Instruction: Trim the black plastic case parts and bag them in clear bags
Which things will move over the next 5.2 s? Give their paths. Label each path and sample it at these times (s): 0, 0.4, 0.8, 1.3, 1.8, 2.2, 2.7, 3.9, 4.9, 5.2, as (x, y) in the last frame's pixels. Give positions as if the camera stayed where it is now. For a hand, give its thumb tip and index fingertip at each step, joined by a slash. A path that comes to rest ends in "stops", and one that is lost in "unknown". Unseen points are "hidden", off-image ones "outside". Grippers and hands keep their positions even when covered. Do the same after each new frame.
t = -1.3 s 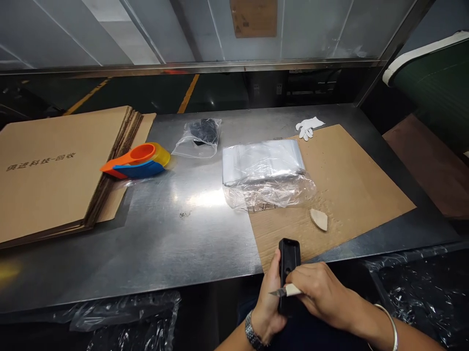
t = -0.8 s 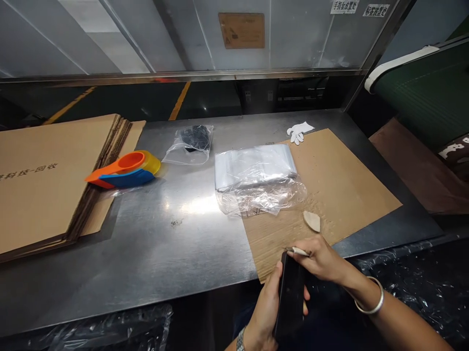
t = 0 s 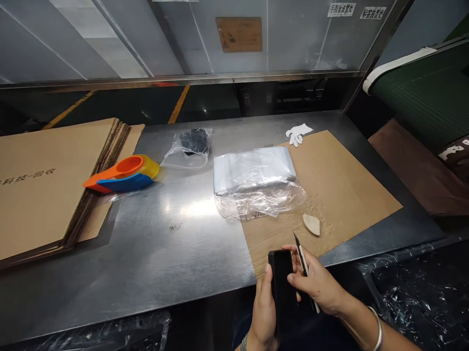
black plastic case part: (283, 291) (283, 289) (284, 286) (283, 285) (276, 280) (273, 277) (279, 243) (281, 251) stops
metal craft knife: (305, 268) (305, 273) (307, 258) (304, 247) (304, 280) (303, 280) (338, 205) (344, 219) stops
clear plastic bag: hidden hidden hidden hidden hidden hidden hidden (262, 205) (272, 205) (267, 206)
left hand: (271, 264)/(289, 265) (271, 260)/(293, 265) (270, 267)/(279, 257) (266, 266)/(292, 269) (262, 256)/(290, 268) (261, 253)/(290, 265) (274, 229)/(275, 224) (264, 211)/(266, 214) (259, 204)/(260, 197) (252, 197)/(248, 185)
right hand: (286, 274)/(285, 250) (291, 291)/(289, 253) (290, 262)/(289, 259) (290, 246)/(292, 265) (295, 307)/(286, 262) (289, 301)/(284, 261) (338, 211)/(338, 202) (266, 210)/(269, 213) (284, 203)/(283, 209) (285, 210)/(284, 216)

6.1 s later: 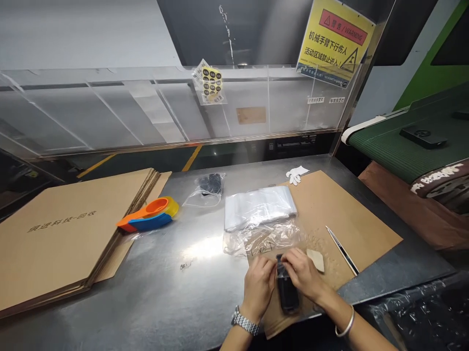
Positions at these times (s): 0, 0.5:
black plastic case part: (287, 288) (294, 296)
left hand: (275, 265)/(279, 265) (271, 266)/(271, 270)
right hand: (288, 259)/(285, 264) (310, 303)/(311, 315)

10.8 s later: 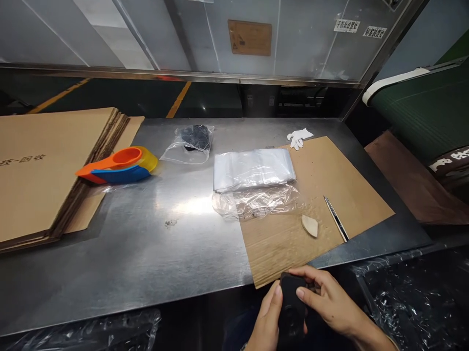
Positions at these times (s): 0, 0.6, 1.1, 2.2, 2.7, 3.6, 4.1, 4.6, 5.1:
black plastic case part: (292, 310) (298, 308) (299, 308) (302, 319) (298, 317) (281, 303) (281, 314) (279, 310) (278, 306)
beige wedge-shaped pad: (310, 225) (310, 225) (310, 225) (310, 225) (310, 225) (307, 225) (297, 300) (284, 312) (308, 234)
left hand: (281, 285)/(296, 284) (288, 287)/(298, 282) (289, 283)/(301, 286) (289, 291)/(299, 287) (290, 289)/(306, 292) (289, 323)/(291, 303) (297, 319)/(296, 311) unknown
right hand: (294, 290)/(287, 278) (292, 278)/(296, 285) (290, 267)/(301, 285) (297, 306)/(297, 293) (301, 307)/(293, 292) (305, 228)/(303, 219) (298, 316)/(280, 302) (298, 321)/(280, 309) (306, 237)/(301, 230)

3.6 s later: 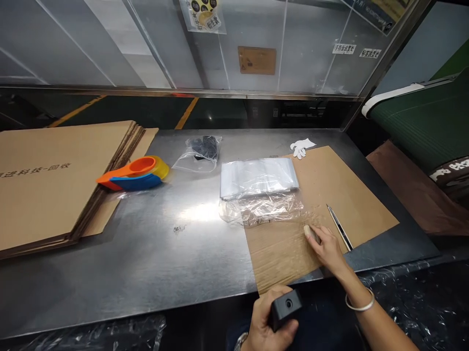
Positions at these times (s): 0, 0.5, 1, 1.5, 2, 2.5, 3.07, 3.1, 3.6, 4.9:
black plastic case part: (285, 309) (286, 320) (284, 316) (282, 313) (288, 325) (290, 326) (292, 294) (290, 291) (268, 273) (245, 270)
metal craft knife: (340, 228) (340, 228) (340, 228) (340, 228) (340, 228) (340, 228) (340, 228) (340, 228) (337, 223) (278, 314)
beige wedge-shaped pad: (311, 233) (301, 305) (289, 317) (311, 241) (316, 244) stops
left hand: (294, 329)/(295, 309) (301, 327)/(300, 317) unknown
right hand: (309, 235)/(306, 226) (302, 320)/(285, 306) (302, 325)/(285, 313) (309, 245)/(305, 237) (310, 339)/(289, 313) (310, 342)/(292, 316) (298, 280)/(298, 279) (300, 275)/(298, 275) (338, 225)/(339, 225) (278, 317)/(290, 344)

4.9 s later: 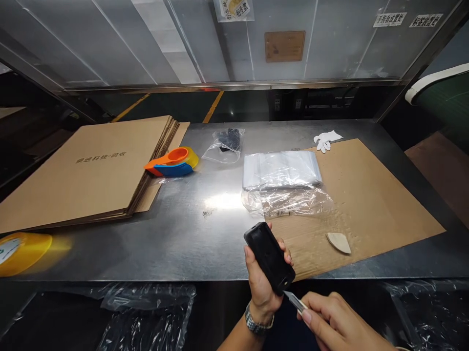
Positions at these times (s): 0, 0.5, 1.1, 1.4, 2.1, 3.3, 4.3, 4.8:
black plastic case part: (269, 257) (267, 259) (251, 261) (246, 267) (247, 264) (259, 262) (259, 256) (266, 260)
metal craft knife: (300, 305) (300, 307) (296, 299) (288, 300) (296, 301) (300, 299) (311, 285) (310, 284)
left hand: (248, 244)/(270, 226) (246, 248)/(265, 229) (226, 262)/(246, 233) (217, 279)/(237, 238) (220, 273)/(238, 238) (234, 266)/(258, 234) (238, 248)/(254, 229) (246, 247)/(262, 229)
right hand: (301, 307)/(312, 337) (300, 312)/(311, 339) (310, 308)/(294, 292) (310, 307)/(291, 289) (312, 306)/(292, 283) (308, 307)/(308, 316) (311, 293)/(300, 300) (321, 291)/(309, 278)

